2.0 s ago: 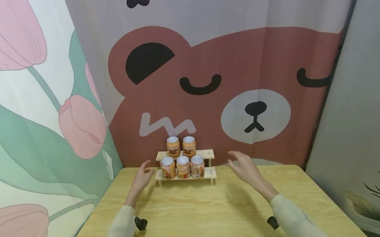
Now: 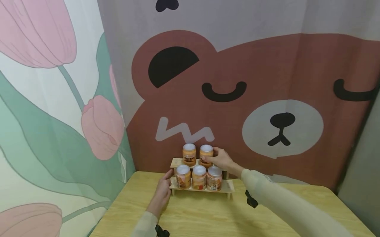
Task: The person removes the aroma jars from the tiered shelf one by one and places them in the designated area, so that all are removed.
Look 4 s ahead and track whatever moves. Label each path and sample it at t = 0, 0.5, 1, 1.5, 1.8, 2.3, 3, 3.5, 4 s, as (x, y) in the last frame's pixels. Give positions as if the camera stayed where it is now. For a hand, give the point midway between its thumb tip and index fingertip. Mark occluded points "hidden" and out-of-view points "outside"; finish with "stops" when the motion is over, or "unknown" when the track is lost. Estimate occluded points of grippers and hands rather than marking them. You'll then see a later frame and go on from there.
orange aroma jar with dark label: (206, 155) (206, 155) (213, 153) (227, 153) (236, 156) (250, 164) (280, 175) (300, 182) (310, 185)
right hand: (208, 154) (208, 153) (215, 150) (228, 151) (236, 153) (251, 161) (283, 172) (305, 178) (316, 181)

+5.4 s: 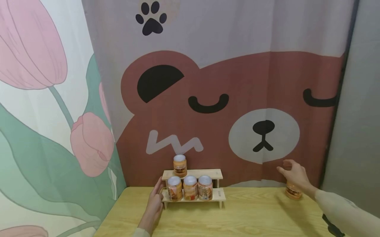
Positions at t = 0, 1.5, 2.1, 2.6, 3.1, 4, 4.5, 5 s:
orange aroma jar with dark label: (180, 165) (180, 165) (180, 165) (180, 165) (180, 165) (181, 163) (188, 159) (199, 159)
right hand: (283, 165) (227, 158) (200, 161) (188, 165) (183, 164) (183, 163) (189, 160) (201, 160)

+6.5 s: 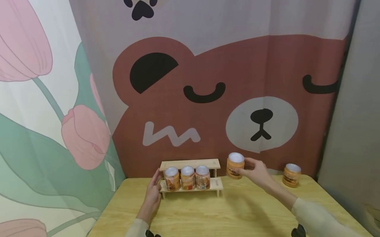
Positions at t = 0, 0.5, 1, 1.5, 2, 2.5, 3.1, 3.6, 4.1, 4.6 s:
orange aroma jar with dark label: (235, 165) (248, 173) (254, 173) (265, 171) (270, 173) (272, 175) stops
right hand: (239, 164) (253, 172) (260, 173) (271, 171) (276, 173) (275, 176) (278, 173) (273, 167) (253, 170) (229, 177)

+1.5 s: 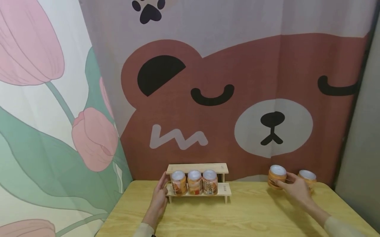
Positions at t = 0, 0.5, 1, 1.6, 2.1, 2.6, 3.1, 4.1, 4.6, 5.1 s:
orange aroma jar with dark label: (277, 177) (282, 180) (284, 182) stops
right hand: (283, 177) (288, 179) (288, 182) (291, 179) (285, 173) (263, 175) (237, 182) (210, 180) (210, 180) (213, 179)

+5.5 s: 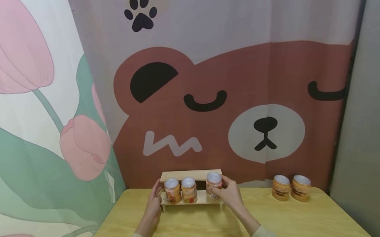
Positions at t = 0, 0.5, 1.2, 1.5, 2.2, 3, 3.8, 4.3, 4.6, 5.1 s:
pinkish patterned aroma jar: (214, 185) (224, 182) (238, 182) (245, 183) (257, 185) (260, 188) stops
right hand: (214, 182) (226, 180) (240, 178) (247, 180) (260, 182) (262, 183) (249, 169) (230, 173) (219, 180) (199, 189)

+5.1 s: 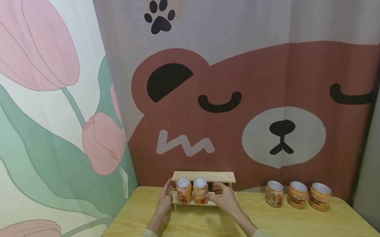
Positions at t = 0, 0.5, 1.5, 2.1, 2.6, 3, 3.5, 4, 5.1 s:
peach-colored aroma jar: (201, 191) (200, 191) (203, 190) (213, 189) (228, 190) (242, 190) (250, 191) (254, 193) (256, 194)
right hand: (211, 190) (203, 190) (205, 190) (216, 189) (233, 190) (247, 190) (255, 192) (257, 196) (259, 194)

